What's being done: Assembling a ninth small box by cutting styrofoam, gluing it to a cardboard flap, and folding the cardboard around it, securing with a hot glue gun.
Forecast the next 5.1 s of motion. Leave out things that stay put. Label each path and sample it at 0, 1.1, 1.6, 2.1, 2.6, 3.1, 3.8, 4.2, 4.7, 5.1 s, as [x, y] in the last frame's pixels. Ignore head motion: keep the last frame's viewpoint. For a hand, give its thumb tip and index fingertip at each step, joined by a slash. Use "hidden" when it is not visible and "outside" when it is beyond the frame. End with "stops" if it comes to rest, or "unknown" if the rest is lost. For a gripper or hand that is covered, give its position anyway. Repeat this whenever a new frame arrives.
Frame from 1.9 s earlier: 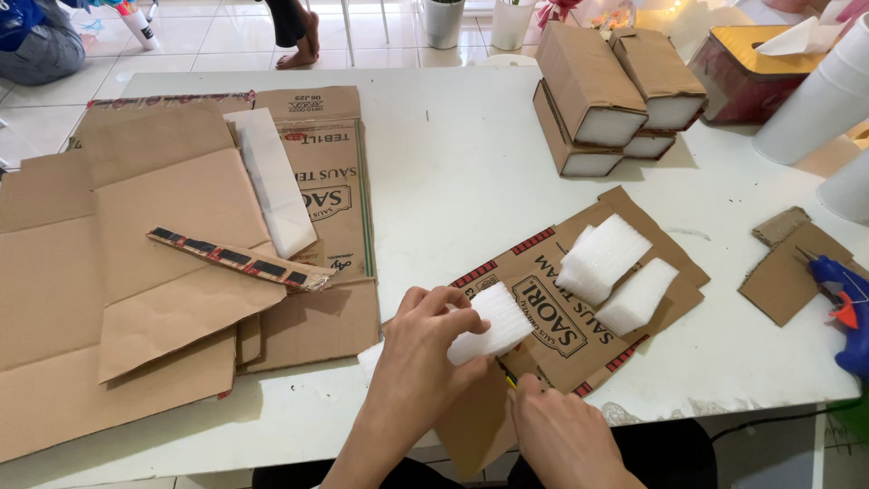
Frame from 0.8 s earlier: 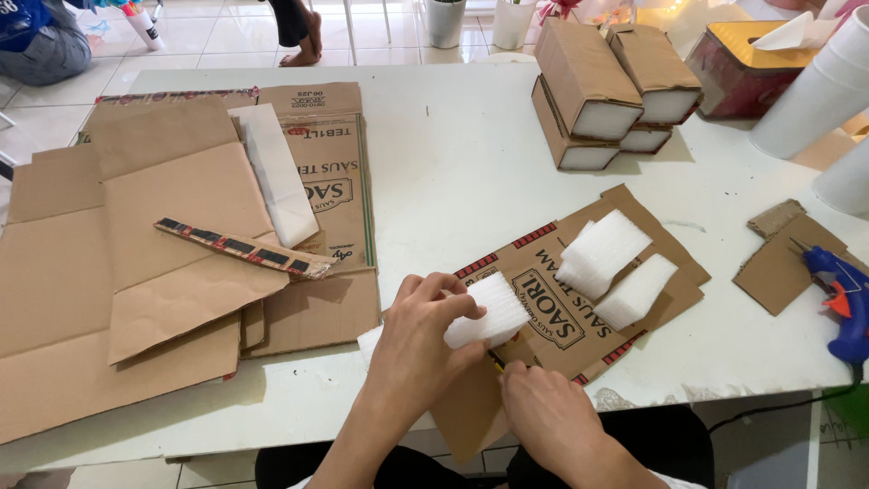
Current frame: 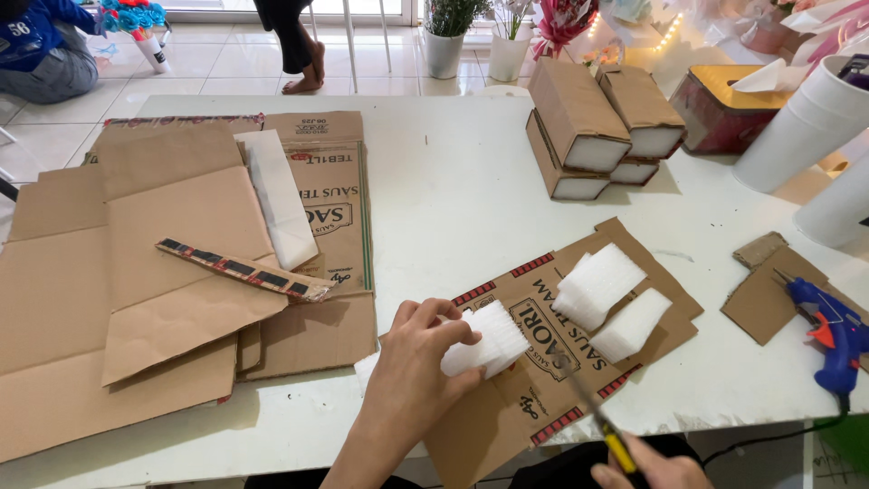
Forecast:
yellow and black utility knife: [615, 446] [721, 323] [618, 364] [533, 401] [519, 407] [508, 411] stops
white foam slice: [504, 330] [639, 282] stops
left hand: [475, 379]/[476, 354] [470, 376]/[476, 351] [477, 378]/[463, 358] stops
right hand: [591, 454]/[613, 469] [648, 328]/[692, 344] [621, 382]/[594, 408] [537, 421]/[518, 433] [520, 432]/[528, 426] [503, 435]/[522, 426] [510, 434]/[527, 429] [511, 438]/[530, 413] [511, 433]/[530, 422] [506, 434]/[529, 414]

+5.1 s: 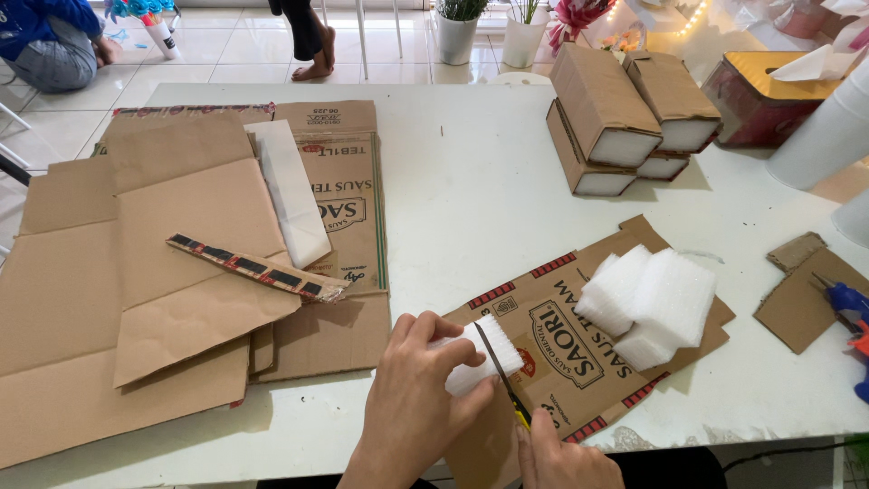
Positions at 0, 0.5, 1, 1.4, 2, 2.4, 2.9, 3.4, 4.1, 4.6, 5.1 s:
yellow and black utility knife: [520, 413] [510, 394] [513, 407] [512, 411] [504, 410] [504, 418] [502, 417] [493, 405] [613, 476] [519, 319] [660, 368]
white foam slice: hidden hidden hidden hidden hidden hidden hidden hidden [498, 349] [496, 346] [577, 393]
right hand: [519, 443]/[544, 422] [519, 425]/[542, 436] [526, 439]/[548, 451] [528, 441]/[543, 453] [532, 449]/[533, 451] [533, 460]/[534, 457] [528, 453]/[531, 453] [524, 442]/[521, 445] outside [494, 408]/[499, 349] [611, 430]/[648, 390]

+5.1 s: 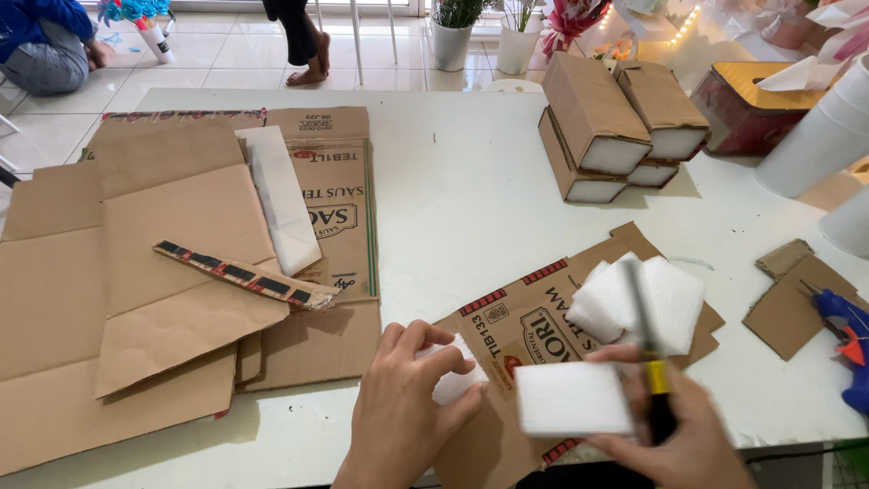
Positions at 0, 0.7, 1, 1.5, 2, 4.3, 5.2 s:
yellow and black utility knife: [654, 374] [730, 314] [735, 330] [746, 379] [562, 436] [543, 438] [536, 416]
long white foam block: [452, 372] [453, 377] [454, 377] [450, 383] [492, 382] stops
white foam slice: [572, 399] [657, 350] stops
left hand: [479, 391]/[466, 383] [479, 397]/[465, 388] [483, 398]/[457, 391] [463, 423]/[472, 391] [520, 413]/[505, 394] [517, 397]/[501, 391] [518, 401]/[502, 396]
right hand: [605, 437]/[642, 396] [683, 352]/[704, 341] [681, 364]/[712, 365] [748, 399]/[718, 408] [570, 456]/[563, 454] [543, 452]/[567, 449] [541, 447]/[566, 444]

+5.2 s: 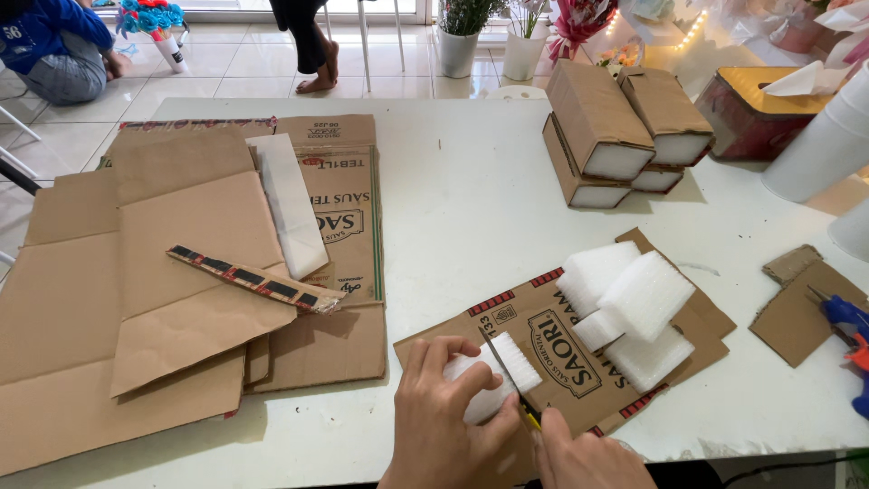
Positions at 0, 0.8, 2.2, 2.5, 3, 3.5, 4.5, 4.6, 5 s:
yellow and black utility knife: [532, 418] [531, 414] [517, 416] [524, 433] [519, 431] [517, 420] [657, 474] [658, 441] [529, 338]
right hand: [537, 449]/[562, 446] [541, 447]/[571, 461] [546, 458]/[546, 456] [538, 467]/[555, 471] [543, 467]/[546, 466] [541, 459]/[540, 456] outside [617, 488]/[644, 481] [519, 403]/[495, 348]

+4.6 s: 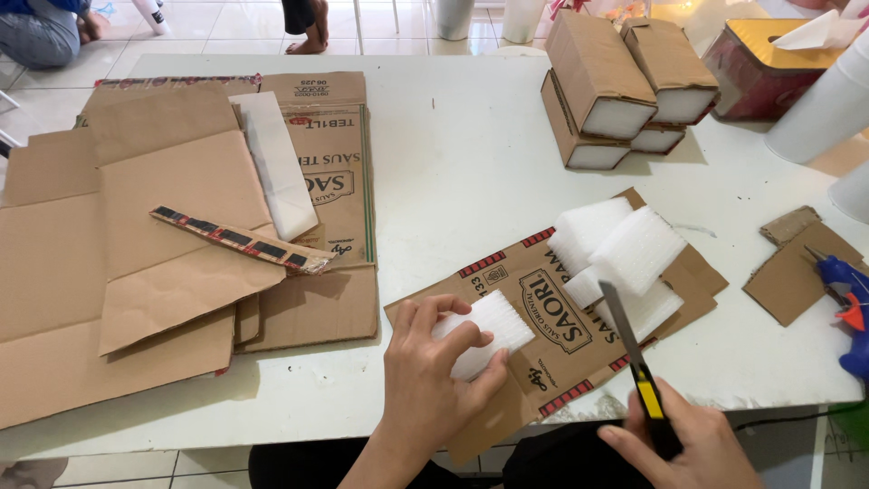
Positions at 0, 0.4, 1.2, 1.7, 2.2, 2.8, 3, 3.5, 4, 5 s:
yellow and black utility knife: [649, 398] [523, 297] [720, 282] [800, 301] [519, 405] [519, 407] [516, 407] [521, 409] [514, 407] [508, 387]
white foam slice: [506, 319] [508, 320] [659, 312] [655, 304] stops
left hand: [503, 357]/[486, 352] [500, 358]/[486, 353] [494, 358]/[477, 354] [497, 360]/[460, 357] [476, 368]/[467, 355] [478, 370]/[464, 357] [482, 366]/[464, 356] [482, 364]/[465, 356] stops
right hand: [607, 444]/[633, 436] [511, 360]/[489, 307] [685, 345]/[716, 307] [760, 306]/[771, 323] [516, 426]/[526, 419] [519, 433]/[538, 408] [518, 435]/[539, 411] [520, 434]/[540, 419] [519, 431]/[533, 416] [531, 423]/[543, 429]

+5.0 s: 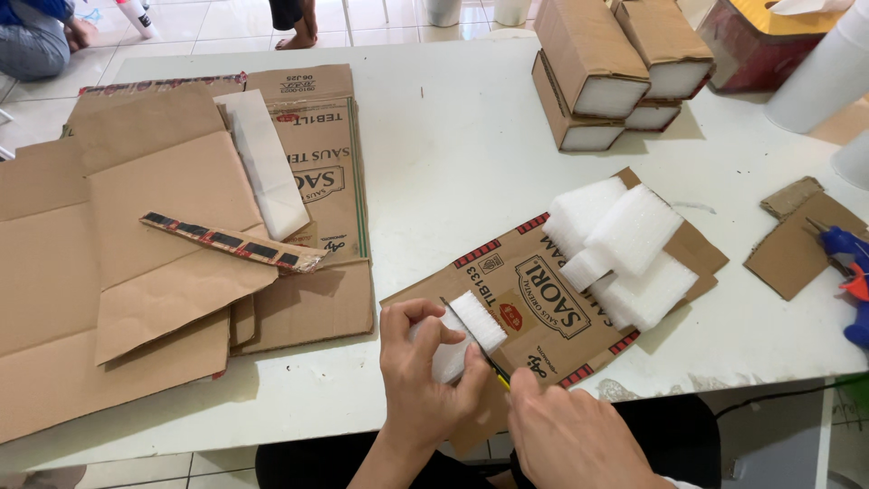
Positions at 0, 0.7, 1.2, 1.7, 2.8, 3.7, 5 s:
yellow and black utility knife: [502, 379] [494, 374] [501, 396] [493, 386] hidden [604, 440] [765, 315]
white foam slice: hidden hidden hidden hidden hidden [474, 319] [713, 294]
right hand: [527, 415]/[539, 420] [519, 414]/[527, 416] [518, 424]/[532, 429] [521, 427]/[521, 421] [513, 419]/[507, 407] [595, 452]/[603, 430] [750, 302]/[745, 287]

